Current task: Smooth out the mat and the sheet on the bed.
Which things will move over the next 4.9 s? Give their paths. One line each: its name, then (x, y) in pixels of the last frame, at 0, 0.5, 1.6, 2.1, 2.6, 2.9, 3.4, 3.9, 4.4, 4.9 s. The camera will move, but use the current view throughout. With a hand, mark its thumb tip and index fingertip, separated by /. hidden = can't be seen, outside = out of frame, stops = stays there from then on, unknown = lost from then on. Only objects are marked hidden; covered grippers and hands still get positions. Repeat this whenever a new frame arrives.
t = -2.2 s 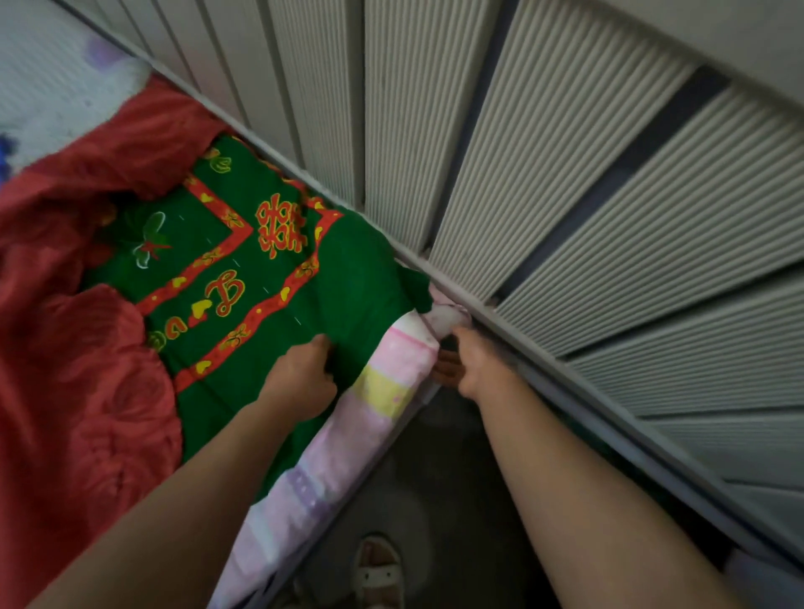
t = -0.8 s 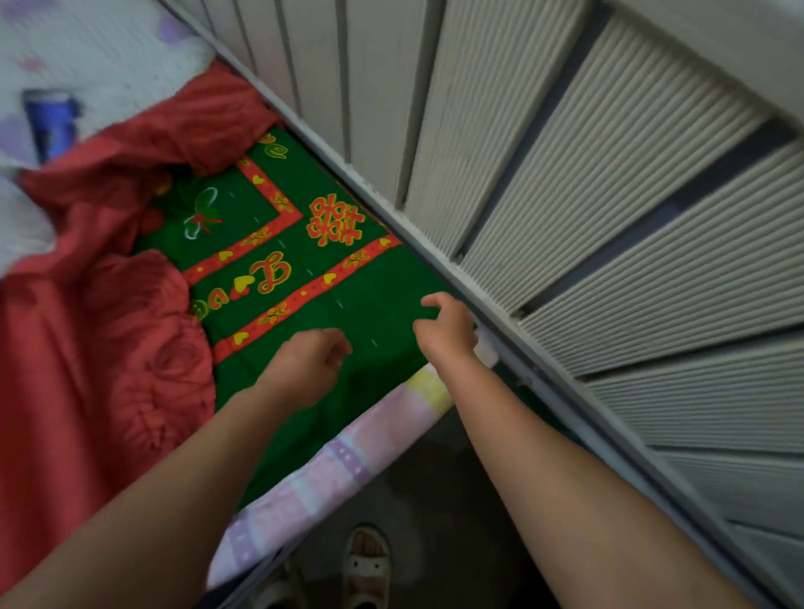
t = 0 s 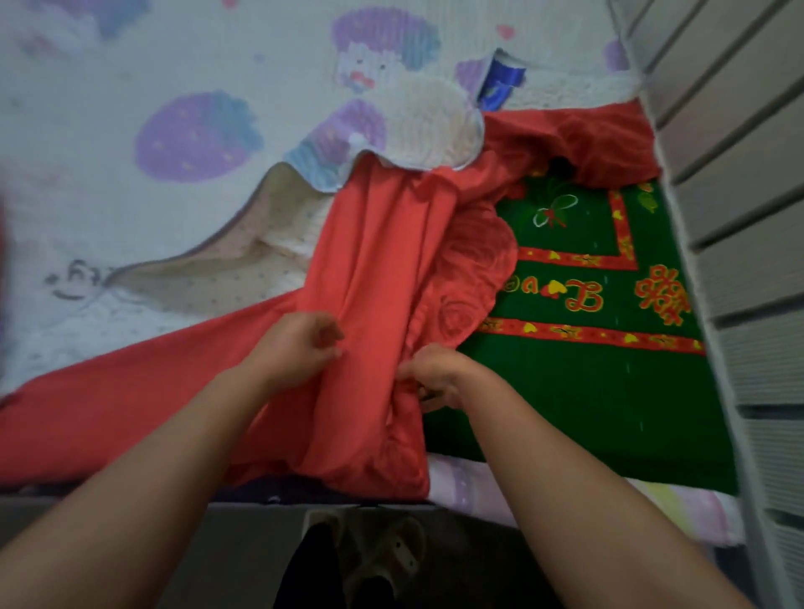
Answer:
red bed sheet: (371, 295) (308, 299) (114, 391) outside outside outside outside outside outside outside
left hand: (337, 352)/(340, 339) (304, 377)/(304, 365) (160, 359)/(190, 329) outside outside outside outside outside outside outside
right hand: (392, 376)/(394, 376) (375, 239)/(349, 240) (183, 523)/(202, 444) (24, 320)/outside outside outside (9, 286)/(16, 274) (10, 249)/(21, 243) outside/(27, 208) outside/(58, 186)

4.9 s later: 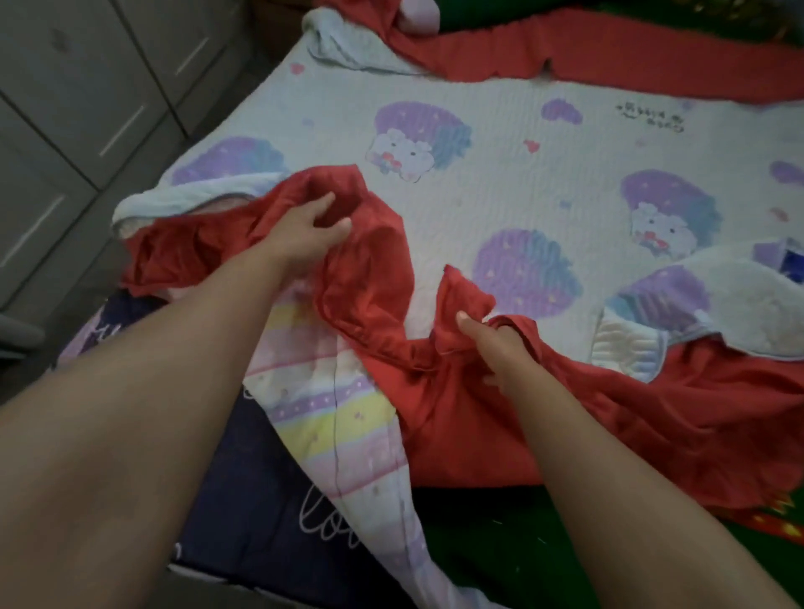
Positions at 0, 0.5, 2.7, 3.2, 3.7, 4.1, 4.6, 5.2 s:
red bed sheet: (421, 377) (423, 327) (153, 443) (106, 437) outside (67, 472) (195, 495) (216, 539)
left hand: (352, 223)/(334, 195) (275, 300)/(276, 289) unknown
right hand: (459, 310)/(469, 324) (343, 355)/(331, 356) (7, 433)/(30, 368) outside outside outside (264, 521)/(255, 451) (318, 522)/(280, 420)

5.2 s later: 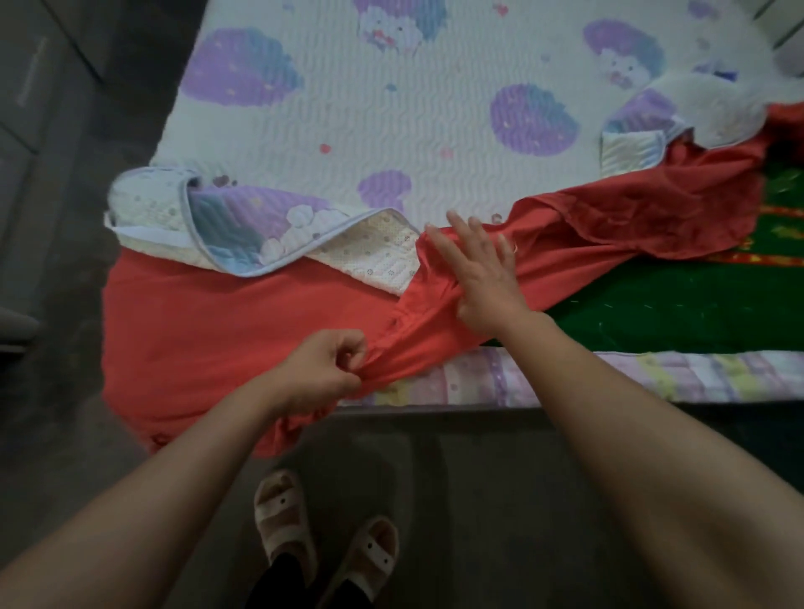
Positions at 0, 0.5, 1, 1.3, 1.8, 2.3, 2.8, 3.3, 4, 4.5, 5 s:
red bed sheet: (421, 314) (423, 367) (435, 455) (448, 452) (505, 416) (505, 416) (505, 416) (654, 241) (693, 234) (786, 299) (792, 338)
left hand: (350, 386)/(346, 370) (368, 483)/(381, 470) outside outside/(463, 604) (549, 570)/(548, 543) (704, 404)/(708, 394) (736, 312)/(718, 296) (719, 280)/(707, 267) (754, 272)/(757, 259) outside outside
right hand: (479, 298)/(431, 223) (492, 356)/(484, 358) (611, 578)/(616, 577) outside/(592, 595) (671, 571)/(647, 558) (775, 432)/(753, 424) (792, 272)/(775, 272) (779, 199)/(776, 197) outside outside outside

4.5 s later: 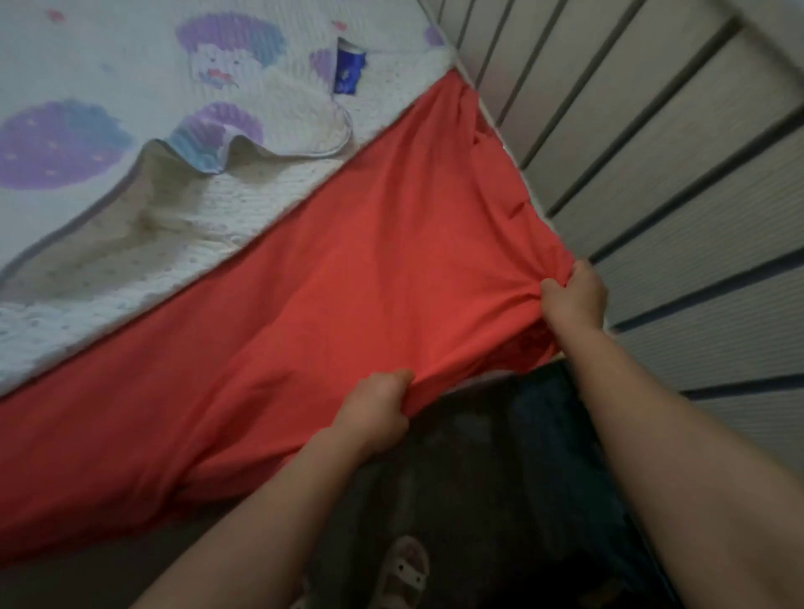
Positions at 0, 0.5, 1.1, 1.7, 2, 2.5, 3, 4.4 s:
red bed sheet: (339, 308) (388, 347) (401, 317) (477, 298) (461, 256) (461, 235) (455, 236) (428, 233)
left hand: (404, 409)/(410, 391) (505, 467)/(502, 446) (512, 438)/(510, 416) (521, 361)/(521, 328) (531, 359)/(524, 334) (531, 333)/(529, 322) (537, 319)/(546, 299) (502, 281)/(511, 263)
right hand: (550, 281)/(563, 278) (641, 358)/(660, 348) (604, 371)/(619, 389) (643, 366)/(628, 371) (691, 373)/(710, 362) (661, 371)/(673, 373) (598, 329)/(598, 315) (576, 270)/(575, 273)

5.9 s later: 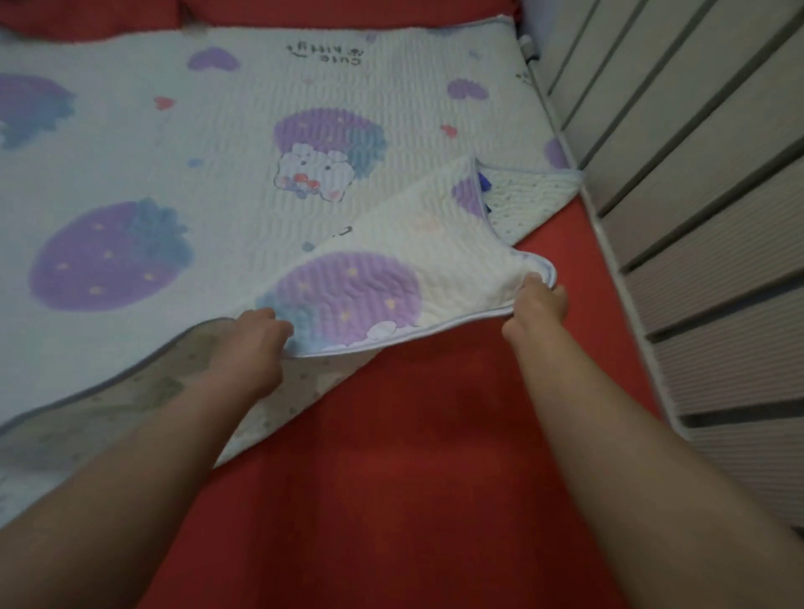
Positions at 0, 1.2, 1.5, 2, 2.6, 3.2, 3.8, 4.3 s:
white quilted mat with purple strawberries: (251, 213) (471, 455) (458, 454) (307, 247) (307, 247) (307, 247) outside outside
left hand: (267, 357)/(284, 341) outside outside outside outside outside outside outside
right hand: (529, 276)/(544, 282) outside outside (491, 578)/(496, 579) outside outside outside outside

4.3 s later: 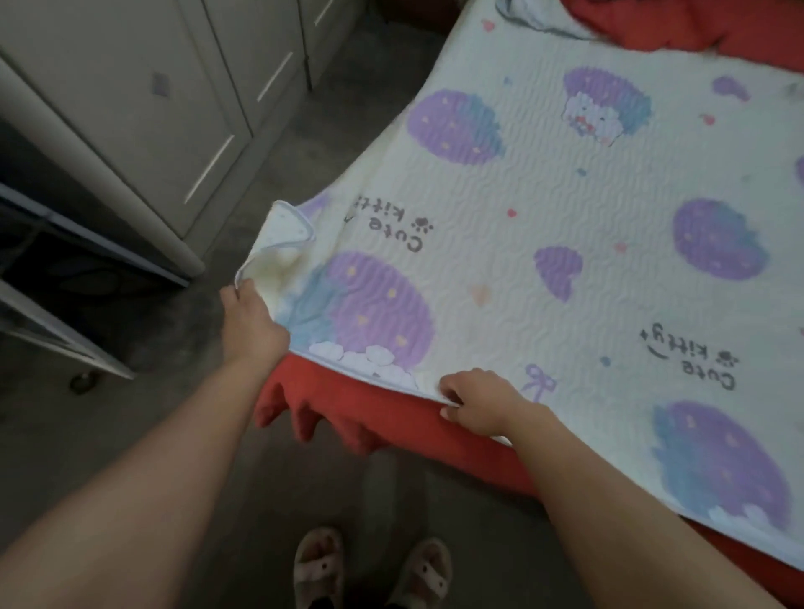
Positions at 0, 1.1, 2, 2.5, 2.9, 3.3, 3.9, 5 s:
white quilted mat with purple strawberries: (597, 245) (666, 261) stops
left hand: (268, 329)/(248, 285) (377, 340)/(384, 308) outside outside outside outside outside outside
right hand: (441, 409)/(451, 402) (517, 401)/(511, 386) outside outside outside outside outside outside

